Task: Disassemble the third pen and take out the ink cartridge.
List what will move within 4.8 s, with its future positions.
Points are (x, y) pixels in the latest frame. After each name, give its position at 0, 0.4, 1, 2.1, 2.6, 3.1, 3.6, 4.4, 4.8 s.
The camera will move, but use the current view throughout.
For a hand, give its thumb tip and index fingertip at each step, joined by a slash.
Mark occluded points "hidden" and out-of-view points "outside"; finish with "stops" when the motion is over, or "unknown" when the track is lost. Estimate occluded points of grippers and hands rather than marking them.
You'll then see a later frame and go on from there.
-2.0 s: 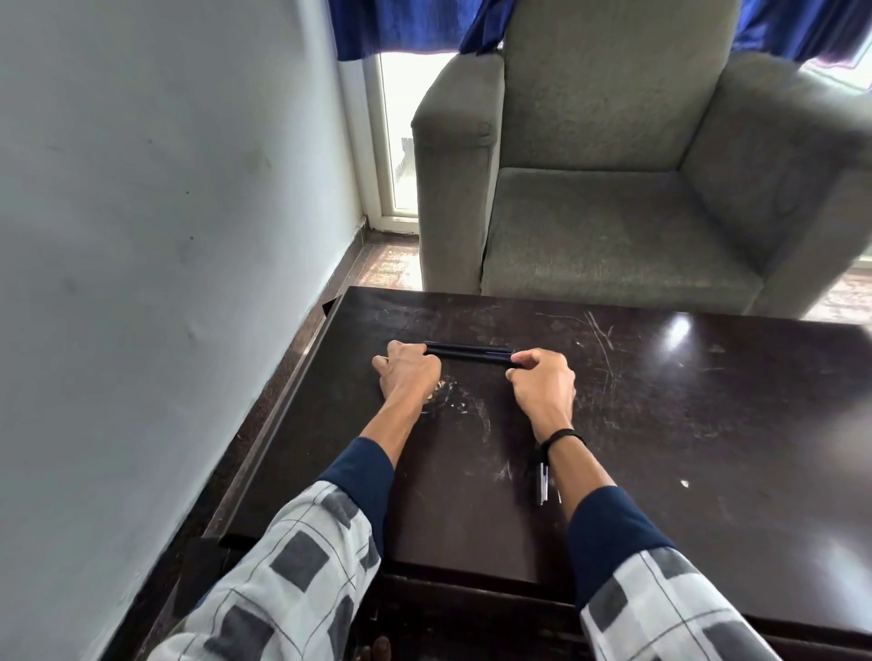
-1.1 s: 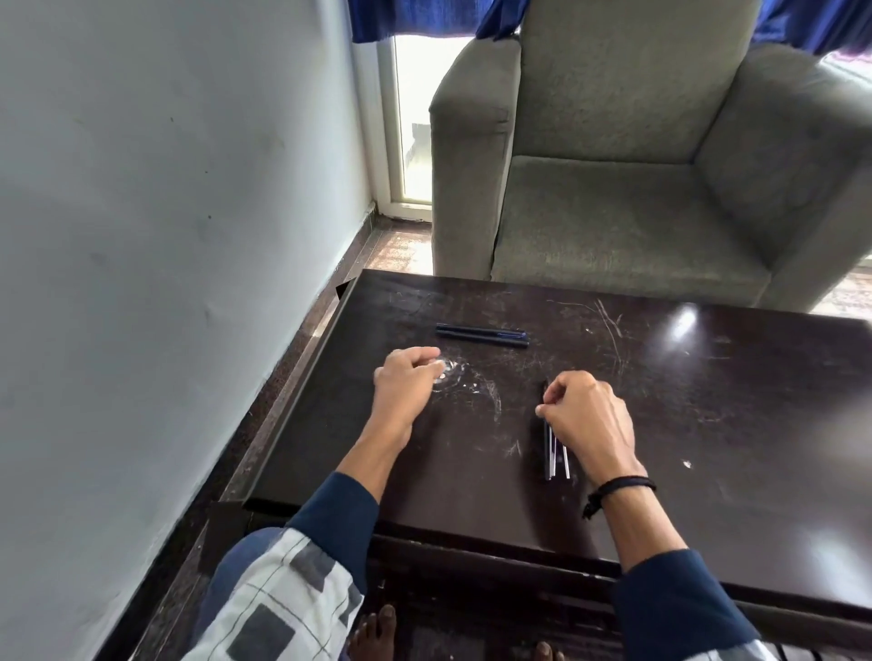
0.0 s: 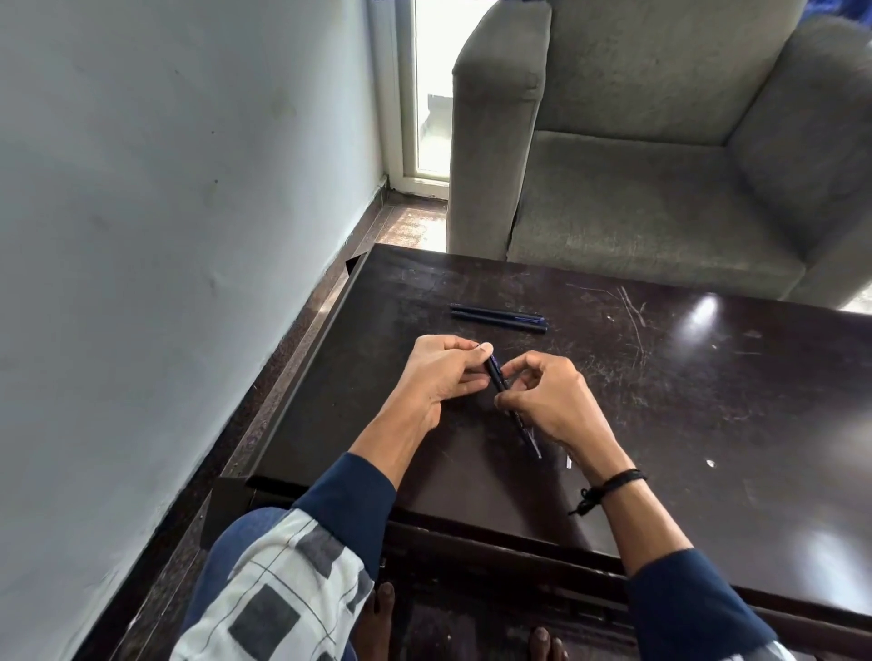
black pen barrel: (518, 420) (519, 411) (506, 368) (526, 398) (515, 352) (467, 316) (461, 316) stops
black pen cap: (493, 369) (491, 362) (486, 349) (482, 376) (475, 402) stops
blue and black pen tip section: hidden hidden hidden (521, 340) (548, 345) (502, 351) (497, 358) stops
left hand: (490, 349)/(486, 356) (479, 359)/(490, 351) (488, 346)/(489, 338) (492, 394)/(477, 379) (516, 356)/(506, 360) (486, 332)/(486, 321) (477, 323)/(480, 325) stops
right hand: (498, 403)/(503, 382) (500, 374)/(503, 371) (500, 362)/(489, 373) (515, 351)/(506, 360) (528, 348)/(526, 345) (504, 359)/(505, 351) (501, 361)/(494, 364) (494, 354)/(495, 363) (488, 361)/(496, 363)

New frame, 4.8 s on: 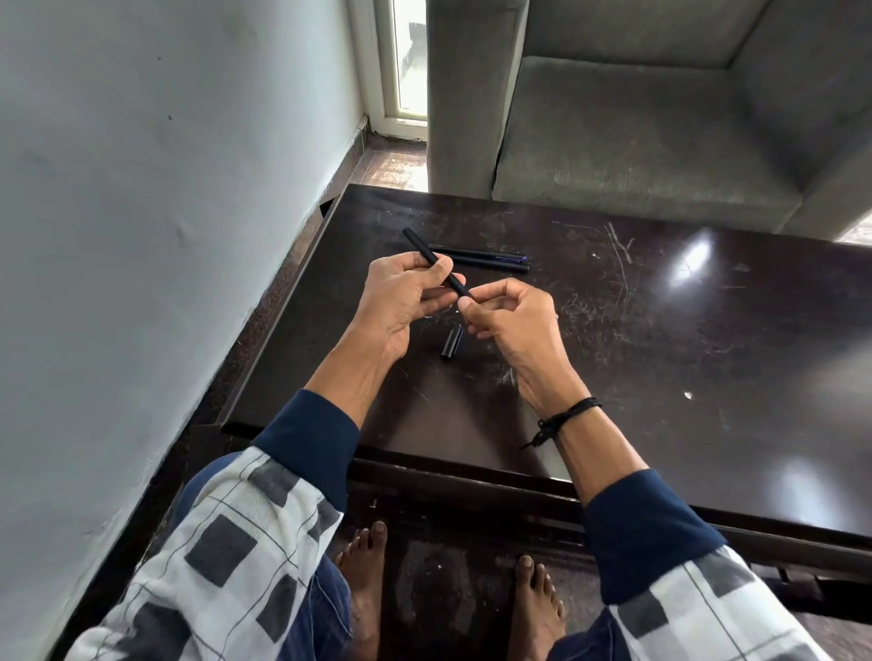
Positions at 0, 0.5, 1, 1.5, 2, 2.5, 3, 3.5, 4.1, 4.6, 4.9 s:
right hand: (463, 299)/(471, 302) (465, 294)/(467, 304) (470, 297)/(472, 304) (475, 302)/(473, 308) (470, 301)/(473, 303) (471, 294)/(477, 299) (472, 288)/(475, 301) (474, 289)/(472, 301) (475, 298)/(473, 305) (474, 297)/(472, 307) (477, 287)/(472, 303)

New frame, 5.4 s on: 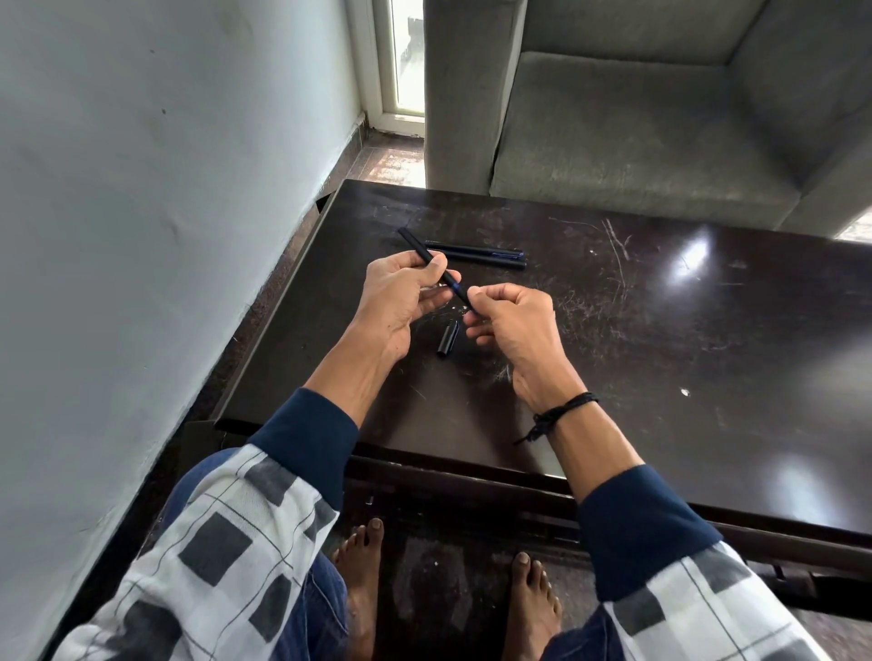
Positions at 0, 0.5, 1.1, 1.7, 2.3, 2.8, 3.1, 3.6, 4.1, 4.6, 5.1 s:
black pen barrel: (425, 253) (424, 253) (424, 253) (422, 254) (425, 254) (424, 253) (424, 253) (423, 253) (423, 252) (408, 251) (387, 238)
blue and black pen tip section: (466, 300) (463, 297) (465, 298) (462, 298) (459, 296) (459, 295) (465, 300) (464, 299) (458, 291) (459, 295) (479, 331)
left hand: (442, 262)/(446, 262) (440, 262)/(446, 262) (442, 261)/(446, 262) (441, 262)/(445, 262) (442, 264)/(445, 265) (440, 263)/(445, 264) (442, 262)/(447, 264) (441, 262)/(446, 263) (440, 262)/(446, 264) (423, 255)/(429, 256) (403, 240)/(410, 242)
right hand: (473, 288)/(468, 300) (468, 279)/(465, 297) (472, 281)/(466, 300) (472, 288)/(465, 302) (462, 294)/(462, 301) (465, 290)/(461, 304) (468, 273)/(460, 295) (469, 276)/(461, 293) (463, 284)/(467, 296) (463, 302)/(472, 301) (486, 339)/(483, 330)

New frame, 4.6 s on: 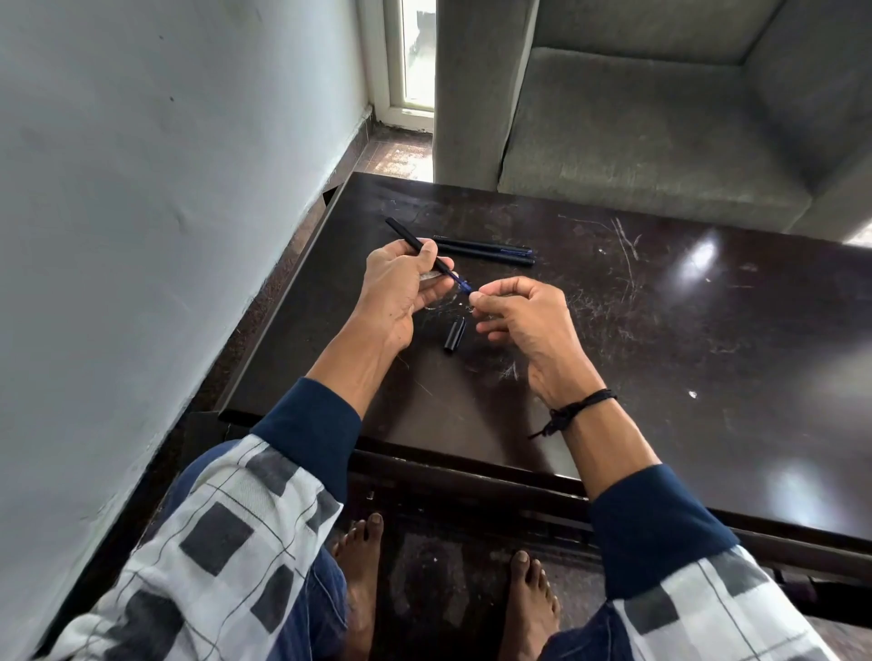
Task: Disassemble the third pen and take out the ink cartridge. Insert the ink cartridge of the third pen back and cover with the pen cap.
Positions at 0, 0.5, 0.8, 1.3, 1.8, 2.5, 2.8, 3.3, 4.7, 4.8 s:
black pen barrel: (417, 245) (396, 232) (399, 233) (404, 237) (415, 242) (407, 238) (410, 238) (407, 235) (339, 220) (332, 215)
blue and black pen tip section: (470, 290) (488, 327) (490, 343) stops
blue ink cartridge with white end: (454, 275) (448, 272) (451, 273) (456, 274) (465, 279) (571, 257) (609, 300) (575, 359) (532, 339) (528, 337)
left hand: (431, 249)/(438, 251) (412, 234)/(419, 236) (414, 236)/(422, 236) (421, 239)/(426, 240) (431, 244)/(437, 245) (426, 241)/(430, 245) (427, 241)/(432, 245) (424, 239)/(432, 242) (356, 219)/(359, 218) (351, 213)/(353, 213)
right hand: (471, 298)/(480, 297) (493, 336)/(490, 326) (503, 346)/(490, 338) (508, 320)/(495, 306) (484, 307)/(483, 294) (599, 231)/(597, 225) (617, 257)/(620, 263) (564, 312)/(577, 322) (486, 307)/(479, 304) (446, 313)/(437, 305)

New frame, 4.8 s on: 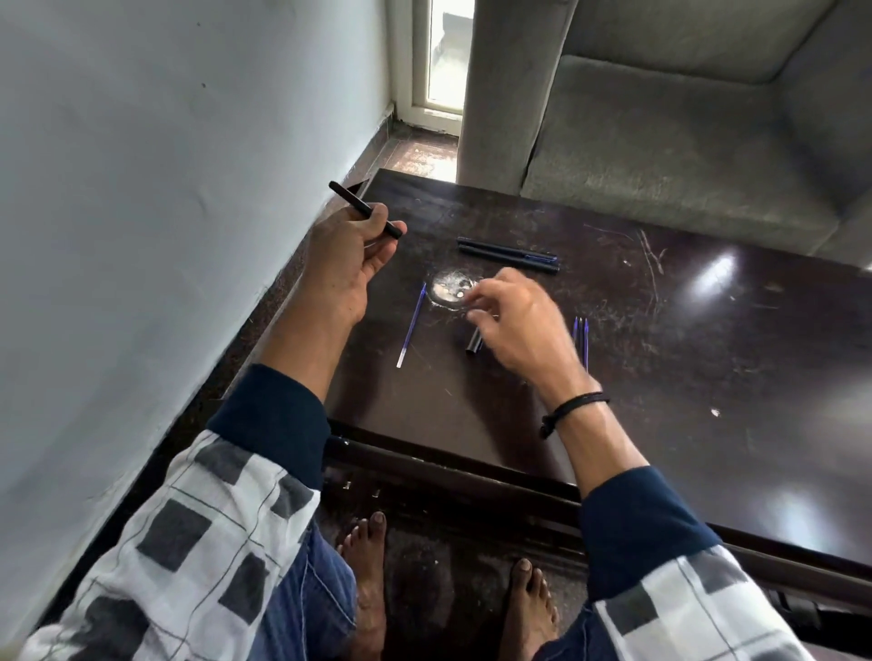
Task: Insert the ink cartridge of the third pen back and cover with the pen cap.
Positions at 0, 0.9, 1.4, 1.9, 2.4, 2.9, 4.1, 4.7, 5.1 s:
black pen barrel: (365, 210) (374, 209) (427, 233) (436, 248) (416, 238) (426, 240) (425, 240) (409, 236) (425, 243)
blue ink cartridge with white end: (411, 324) (402, 315) (477, 263) (477, 271) (457, 269) (439, 255) (460, 283) (451, 277) (464, 286)
left hand: (384, 209)/(386, 209) (393, 210)/(395, 211) (448, 237)/(448, 239) (455, 254)/(456, 250) (433, 241)/(434, 236) (442, 243)/(445, 241) (442, 244)/(444, 244) (430, 240)/(430, 240) (443, 249)/(444, 247)
right hand: (472, 315)/(463, 306) (422, 318)/(410, 316) (492, 273)/(485, 268) (475, 278)/(484, 271) (495, 300)/(482, 290) (461, 278)/(462, 270) (470, 279)/(477, 275) (493, 300)/(496, 294) (514, 365)/(505, 354)

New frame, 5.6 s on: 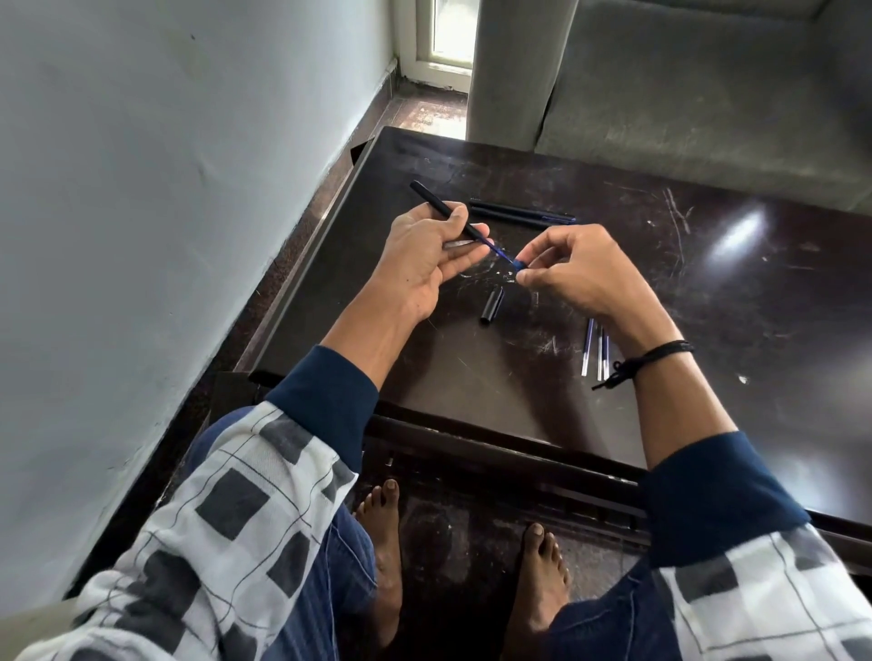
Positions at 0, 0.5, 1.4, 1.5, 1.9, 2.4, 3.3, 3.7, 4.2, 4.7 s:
blue and black pen tip section: (520, 267) (509, 259) (506, 250) (510, 251) (506, 251) (506, 253) (498, 245) (503, 250) stops
left hand: (465, 217)/(467, 213) (480, 227)/(481, 224) (481, 225)/(479, 225) (478, 223)/(475, 222) (478, 225)/(477, 223) (478, 228)/(476, 227) stops
right hand: (519, 279)/(520, 269) (504, 266)/(506, 255) (501, 253)/(515, 241) (502, 260)/(515, 249) (502, 255)/(511, 256) (506, 248)/(508, 264) (494, 239)/(503, 256) (502, 233)/(506, 266) (496, 252)/(510, 251) (499, 244)/(511, 259)

